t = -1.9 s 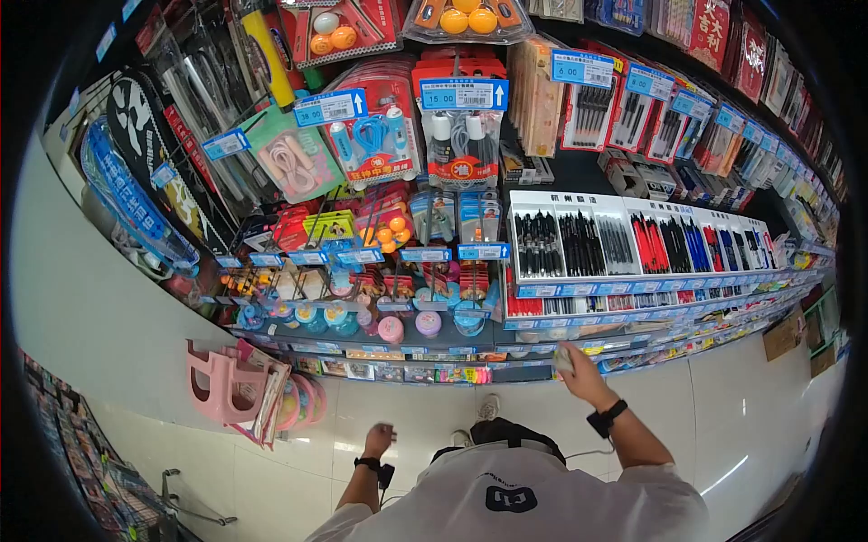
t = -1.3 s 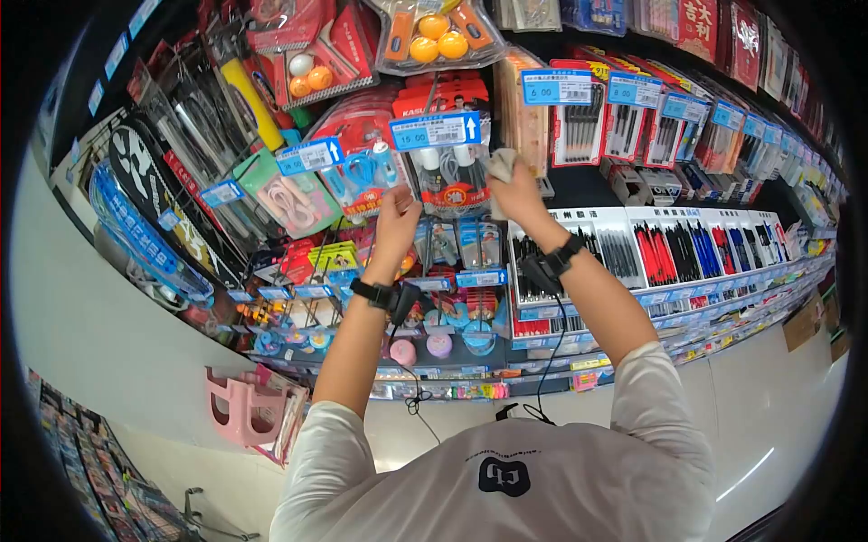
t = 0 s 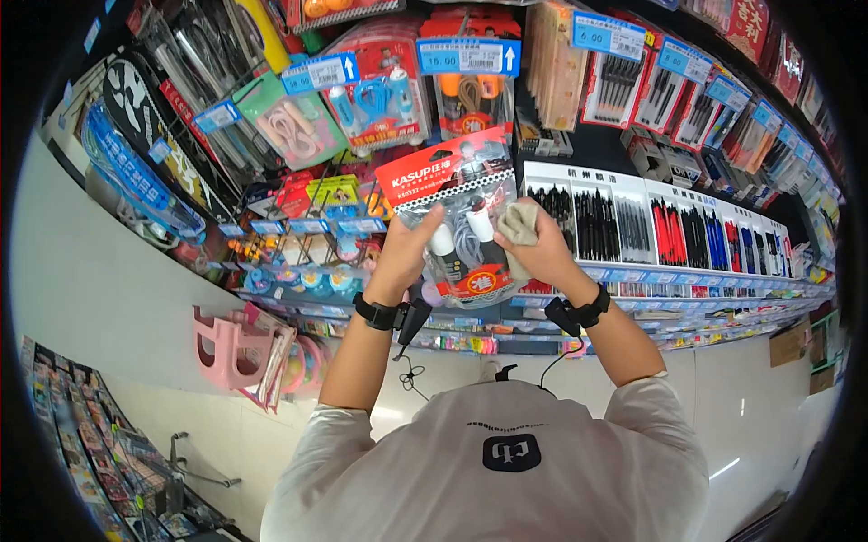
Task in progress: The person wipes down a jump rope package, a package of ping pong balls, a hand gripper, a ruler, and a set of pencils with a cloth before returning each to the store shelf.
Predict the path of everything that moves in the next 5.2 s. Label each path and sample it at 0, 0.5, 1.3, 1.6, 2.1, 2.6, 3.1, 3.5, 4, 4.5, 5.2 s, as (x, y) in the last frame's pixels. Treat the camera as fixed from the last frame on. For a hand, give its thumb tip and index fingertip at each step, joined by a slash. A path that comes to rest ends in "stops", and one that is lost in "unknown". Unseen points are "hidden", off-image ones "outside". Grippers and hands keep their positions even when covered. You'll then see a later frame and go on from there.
beige cleaning cloth: (518, 226) (460, 262) (534, 228) (554, 218) (468, 258) (466, 249) (483, 240) (511, 198) (505, 251) (477, 312) (460, 314)
gray jump rope package with red header: (458, 220) (504, 265) (467, 267) (485, 247) (472, 237) (481, 236) (458, 232) (462, 240) (450, 242) (444, 218) (434, 211)
left hand: (445, 213)/(443, 192) (482, 265)/(480, 242) (437, 248)/(448, 238) (468, 279)/(471, 251) (483, 288)/(471, 249) (485, 291)/(474, 250) (468, 280)/(458, 247) (454, 284)/(452, 260) (439, 282)/(442, 263) (442, 258)/(452, 248) (424, 241)/(464, 240)
right hand: (494, 239)/(506, 213) (459, 263)/(450, 224) (514, 227)/(527, 204) (525, 217)/(542, 200) (466, 267)/(472, 212) (465, 254)/(466, 210) (476, 253)/(477, 214) (502, 204)/(503, 174) (496, 260)/(497, 224) (479, 312)/(465, 275) (462, 317)/(450, 275)

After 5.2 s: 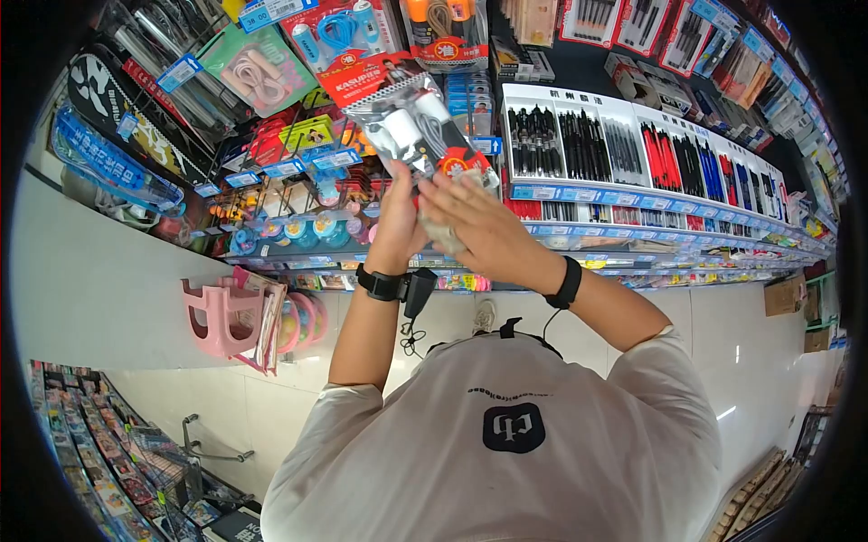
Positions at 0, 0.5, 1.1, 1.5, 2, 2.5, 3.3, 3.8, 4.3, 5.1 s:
beige cleaning cloth: (442, 233) (478, 191) (457, 220) (450, 216) (473, 142) (489, 158) (472, 138) (446, 143) (501, 94) (455, 174)
gray jump rope package with red header: (410, 135) (410, 143) (410, 140) (405, 137) (421, 100) (456, 141) (444, 158) (471, 179) (458, 185) (443, 163)
left hand: (398, 160)/(441, 158) (390, 162)/(434, 153) (409, 158)/(423, 141) (404, 161)/(418, 144) (474, 182)/(433, 130) (446, 170)/(428, 126) (457, 195)/(430, 159) (471, 220)/(453, 177) (465, 228)/(444, 187) (445, 196)/(427, 167)
right hand: (445, 237)/(427, 191) (470, 206)/(461, 171) (457, 222)/(446, 209) (457, 226)/(442, 215) (444, 158)/(455, 120) (445, 185)/(460, 135) (471, 153)/(485, 103) (445, 141)/(457, 102) (498, 93)/(512, 74) (457, 188)/(454, 141)

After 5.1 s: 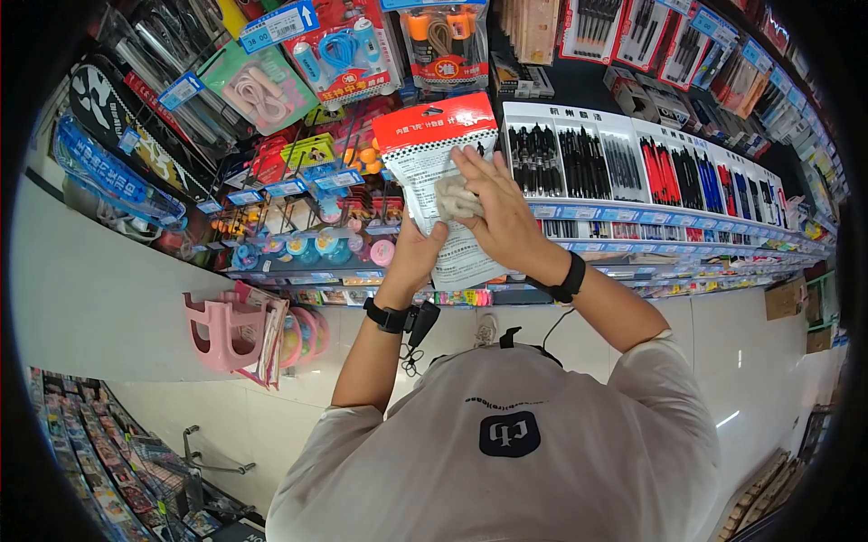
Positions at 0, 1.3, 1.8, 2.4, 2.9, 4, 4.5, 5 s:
beige cleaning cloth: (457, 199) (468, 202) (471, 218) (448, 158) (520, 119) (506, 62) (509, 43) (503, 25)
gray jump rope package with red header: (445, 186) (418, 176) (397, 174) (417, 111) (457, 121) (446, 86) (449, 75) (452, 65)
blue 15.00 price tag holder: (427, 3) (427, 3) (427, 3) (427, 3) (427, 3) outside outside outside
left hand: (448, 219)/(429, 189) (408, 181)/(412, 165) (371, 176)/(389, 162) (375, 169)/(412, 129) (427, 131)/(408, 109) outside outside (409, 9)/outside
right hand: (460, 212)/(457, 167) (471, 227)/(452, 195) (491, 221)/(466, 197) (420, 188)/(450, 126) (489, 127)/(487, 106) (465, 70)/(477, 58) (468, 54)/(480, 46) (460, 31)/(472, 24)

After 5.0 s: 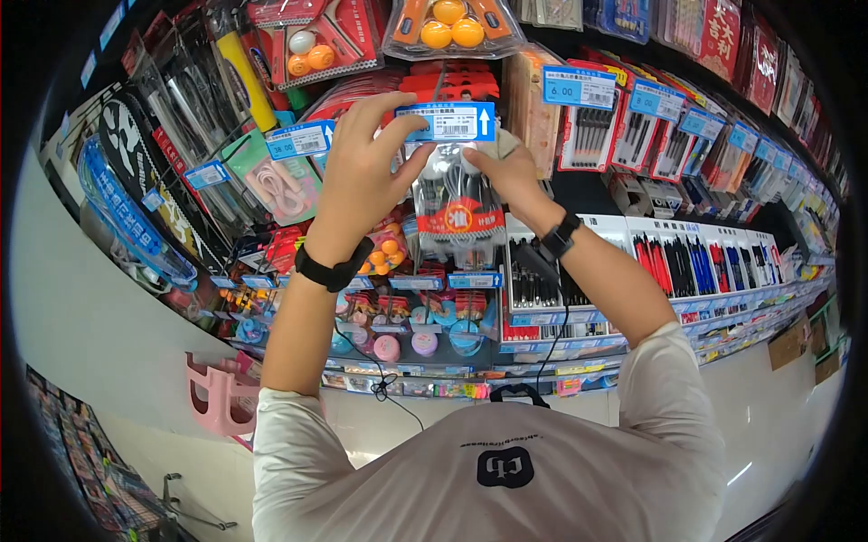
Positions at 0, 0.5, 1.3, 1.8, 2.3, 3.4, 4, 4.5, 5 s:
beige cleaning cloth: (506, 144) (490, 141) (526, 376) (574, 445) (616, 470) (520, 419) (365, 459) (317, 412) (330, 353)
gray jump rope package with red header: (458, 183) (450, 160) stops
left hand: (422, 145)/(421, 124) (408, 239)/(411, 227) (396, 400)/(399, 399) (404, 498)/(403, 503) (445, 457)/(447, 456) (393, 491)/(389, 483) (355, 468)/(349, 457) (295, 401)/(304, 405) (333, 356)/(334, 352)
right hand: (467, 151)/(479, 141) (468, 147)/(487, 135) (507, 377)/(513, 368) (576, 430)/(574, 434) (617, 464)/(619, 463) (525, 421)/(528, 407) (360, 451)/(362, 434) (313, 407)/(311, 398) (336, 359)/(329, 343)

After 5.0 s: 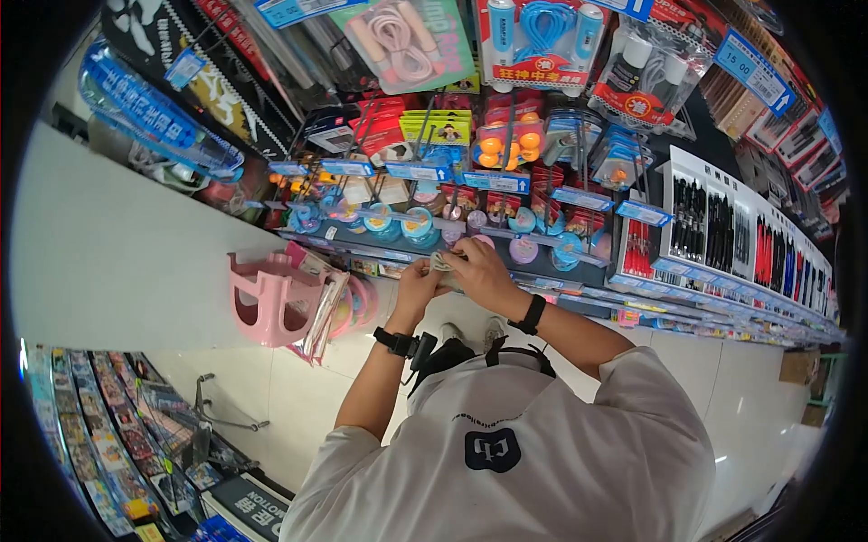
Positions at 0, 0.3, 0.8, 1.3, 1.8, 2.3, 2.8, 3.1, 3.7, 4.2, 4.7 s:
beige cleaning cloth: (442, 264) (474, 247) (543, 169) (535, 155) (541, 184) (531, 231) (476, 234) (439, 263) (465, 268) (516, 250) (521, 267)
pink package of orange ping pong balls: (509, 144) (509, 144) (510, 143) (506, 153) (505, 180) (490, 226) (466, 275) (448, 288) (453, 284) (470, 268) (490, 259)
left hand: (443, 268)/(441, 261) (465, 238)/(478, 238) (484, 179)/(465, 158) (495, 165)/(480, 155) (490, 187)/(481, 176) (482, 227)/(482, 202) (466, 278)/(468, 251) (451, 288)/(455, 262) (450, 284)/(453, 255) (455, 266)/(453, 240) (480, 257)/(479, 234)
right hand: (454, 274)/(447, 254) (477, 271)/(486, 230) (536, 180)/(546, 160) (532, 165)/(536, 143) (537, 191)/(538, 172) (525, 239)/(526, 217) (477, 261)/(469, 239) (464, 273)/(451, 256) (488, 267)/(469, 254) (520, 265)/(520, 245) (532, 275)/(523, 256)

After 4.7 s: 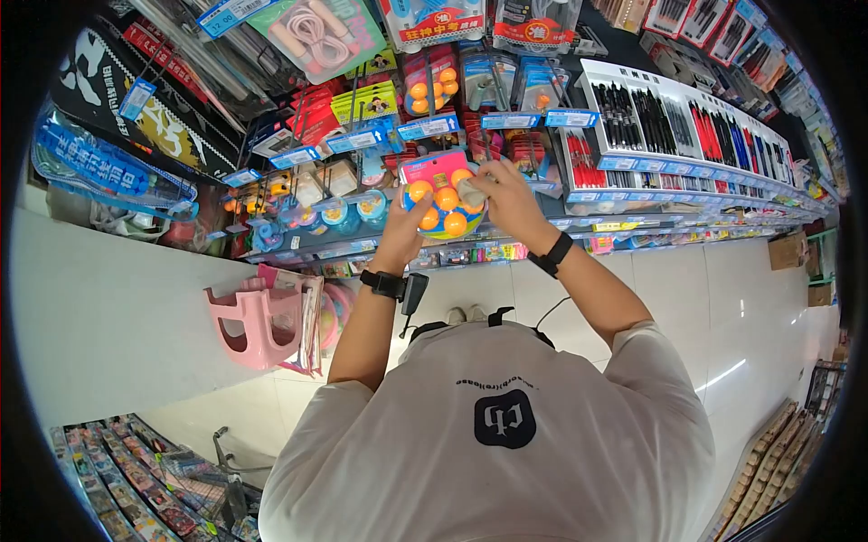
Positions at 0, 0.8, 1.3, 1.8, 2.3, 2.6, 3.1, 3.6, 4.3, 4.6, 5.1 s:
beige cleaning cloth: (472, 192) (461, 199) (442, 212) (437, 215) (474, 180) (462, 201) (429, 218) (440, 198) (448, 188) (492, 181) (487, 167)
pink package of orange ping pong balls: (442, 195) (454, 194) (429, 190) (424, 189) (430, 192) (425, 185) (432, 182) (423, 191) (431, 179) (447, 192) (443, 209)
left hand: (432, 194)/(425, 177) (421, 177)/(442, 169) (392, 179)/(413, 171) (384, 180)/(409, 170) (388, 182)/(417, 173) (382, 183)/(411, 171) (393, 178)/(418, 168) (394, 176)/(422, 170) (411, 181)/(426, 162) (421, 189)/(412, 168) (437, 209)/(429, 183)
right hand: (484, 197)/(470, 181) (478, 202)/(458, 186) (460, 219)/(441, 206) (460, 216)/(440, 199) (477, 193)/(478, 177) (473, 211)/(469, 194) (455, 226)/(434, 211) (445, 210)/(439, 185) (431, 203)/(449, 178) (471, 188)/(479, 170) (475, 179)/(482, 164)

